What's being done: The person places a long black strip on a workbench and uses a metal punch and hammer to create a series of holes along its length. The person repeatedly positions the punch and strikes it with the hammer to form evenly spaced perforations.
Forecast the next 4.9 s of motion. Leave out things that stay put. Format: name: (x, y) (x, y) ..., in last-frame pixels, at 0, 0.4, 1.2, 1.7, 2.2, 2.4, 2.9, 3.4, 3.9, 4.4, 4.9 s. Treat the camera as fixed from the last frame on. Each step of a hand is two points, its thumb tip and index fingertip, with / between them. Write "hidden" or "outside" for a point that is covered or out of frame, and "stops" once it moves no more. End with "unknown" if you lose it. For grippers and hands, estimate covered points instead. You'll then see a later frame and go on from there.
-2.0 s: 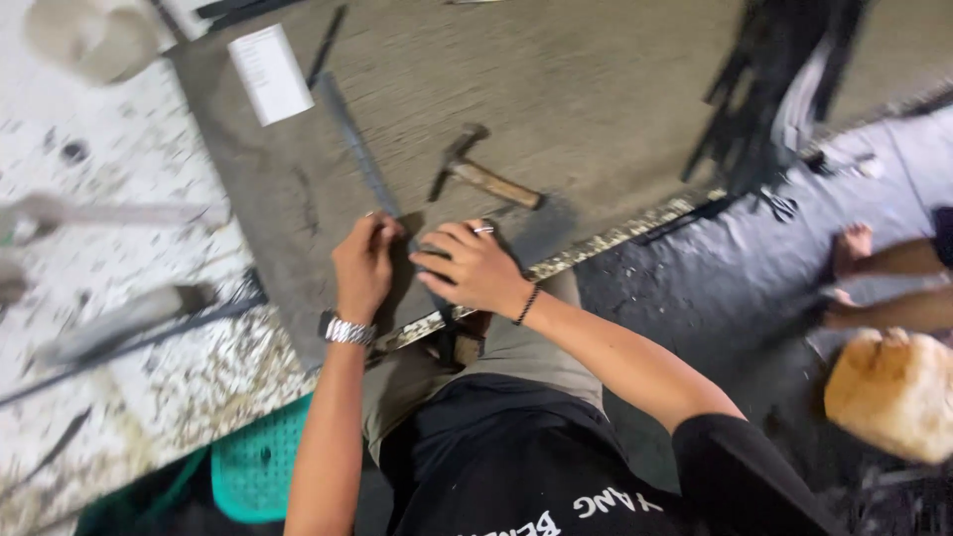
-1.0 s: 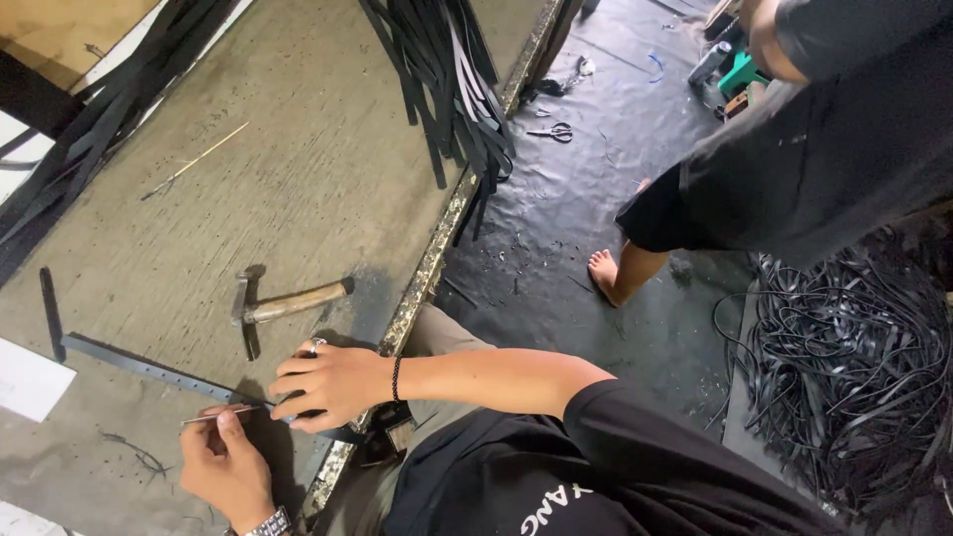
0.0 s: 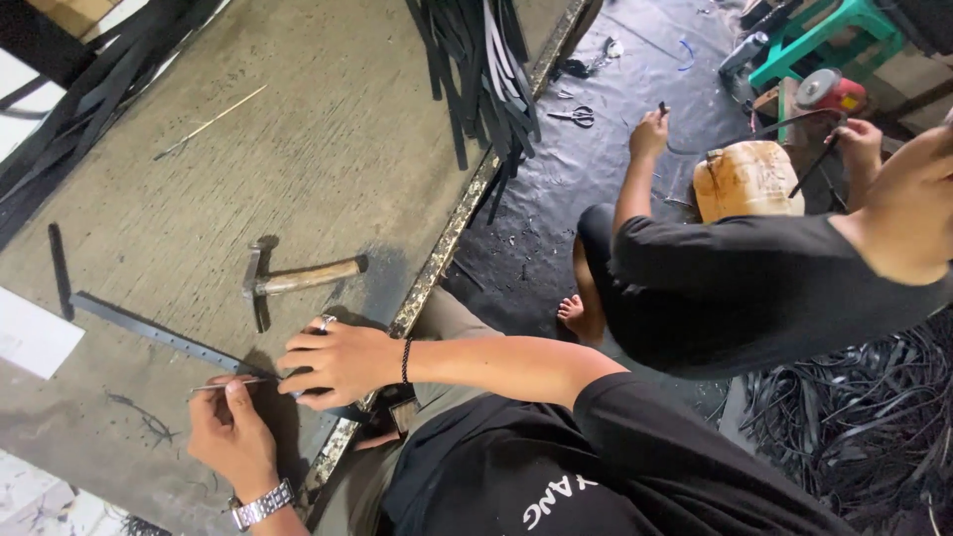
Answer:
thin metal hole punch: (228, 384) (231, 383) (226, 387) (211, 406) (209, 405) (215, 397) (217, 397) (228, 382) (234, 377) (227, 380) (222, 381)
left hand: (230, 383)/(232, 384) (232, 383)/(238, 383) (229, 385)/(228, 385) (203, 405)/(211, 399) (209, 403)/(211, 397) (215, 397)/(216, 390) (217, 395)/(221, 390) (239, 385)/(241, 385) (240, 383)/(247, 378) (234, 388)/(244, 381) (231, 385)/(241, 380)
right hand: (296, 397)/(284, 387) (298, 396)/(284, 388) (298, 396)/(284, 384) (289, 409)/(275, 401) stops

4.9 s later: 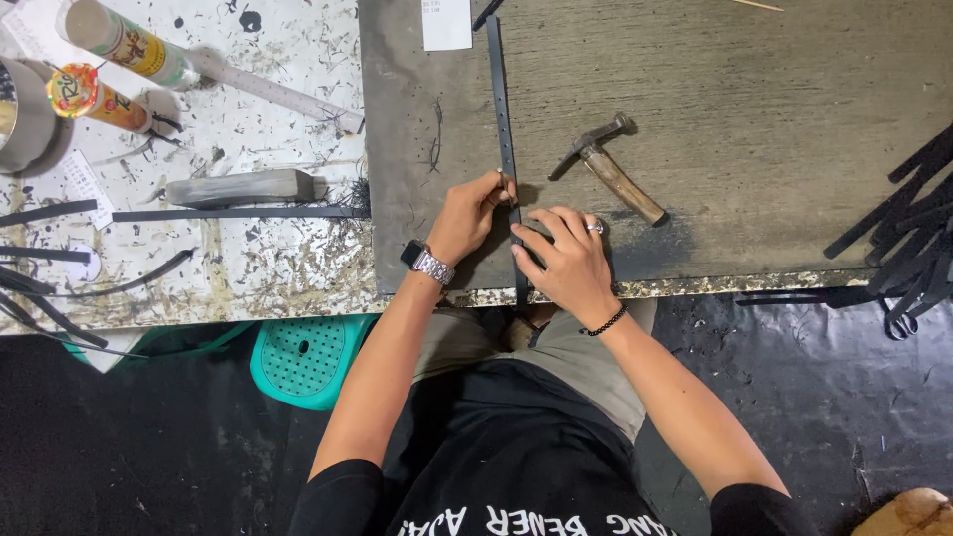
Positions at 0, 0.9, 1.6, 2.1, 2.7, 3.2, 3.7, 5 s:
hammer with wooden handle: (610, 171) (606, 163) (700, 262) (614, 165) stops
thin metal hole punch: (505, 182) (516, 194) (519, 194) (519, 193) (517, 195) (516, 194) (516, 193) (505, 182)
left hand: (504, 190)/(513, 195) (506, 200)/(516, 199) (505, 200)/(516, 201) (511, 203)/(519, 196) (517, 204)/(517, 198) (516, 203)/(513, 200) (514, 199)/(515, 202) (506, 184)/(511, 182)
right hand: (517, 241)/(516, 230) (608, 185)/(627, 178) (659, 240)/(622, 192) (607, 184)/(633, 170) (550, 286)/(525, 275) (527, 458)/(491, 455) (527, 250)/(532, 238) (514, 256)/(516, 234)

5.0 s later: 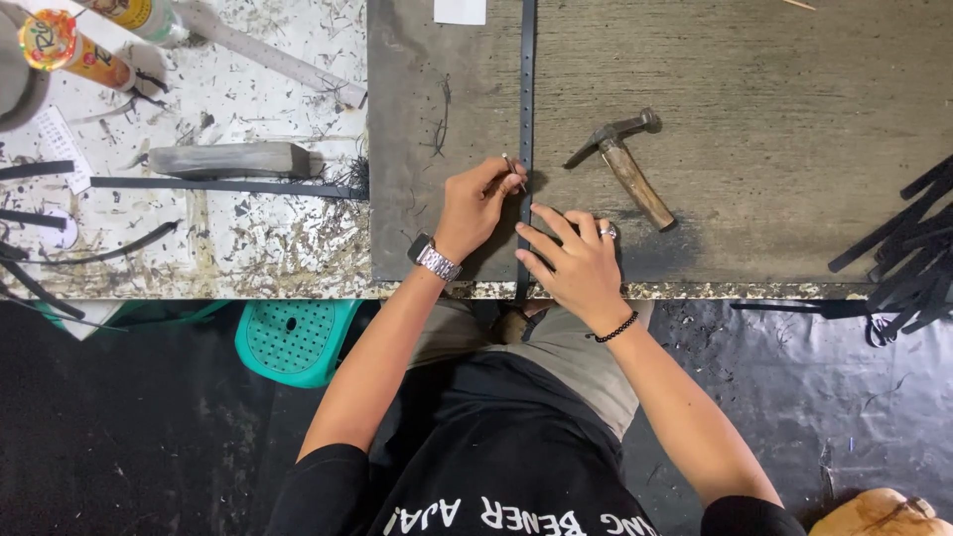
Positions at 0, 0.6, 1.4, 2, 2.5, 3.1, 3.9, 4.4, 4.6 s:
hammer with wooden handle: (627, 170) (627, 170) (627, 170) (627, 170) (642, 162) (718, 253) (639, 179) stops
thin metal hole punch: (514, 171) (515, 172) (523, 171) (532, 173) (533, 178) (535, 178) (534, 176) (505, 153) (481, 138)
left hand: (516, 173)/(520, 173) (518, 179)/(517, 180) (521, 178)/(527, 180) (530, 182)/(533, 179) (527, 185)/(535, 182) (518, 187)/(534, 182) (533, 185)/(534, 186) (501, 149)/(515, 161) (468, 130)/(489, 140)
right hand: (518, 250)/(522, 227) (519, 247)/(521, 226) (523, 247)/(522, 227) (609, 196)/(628, 173) (634, 183)/(647, 175) (619, 245)/(629, 228) (536, 235)/(540, 212) (526, 239)/(526, 220) (526, 239)/(526, 217)

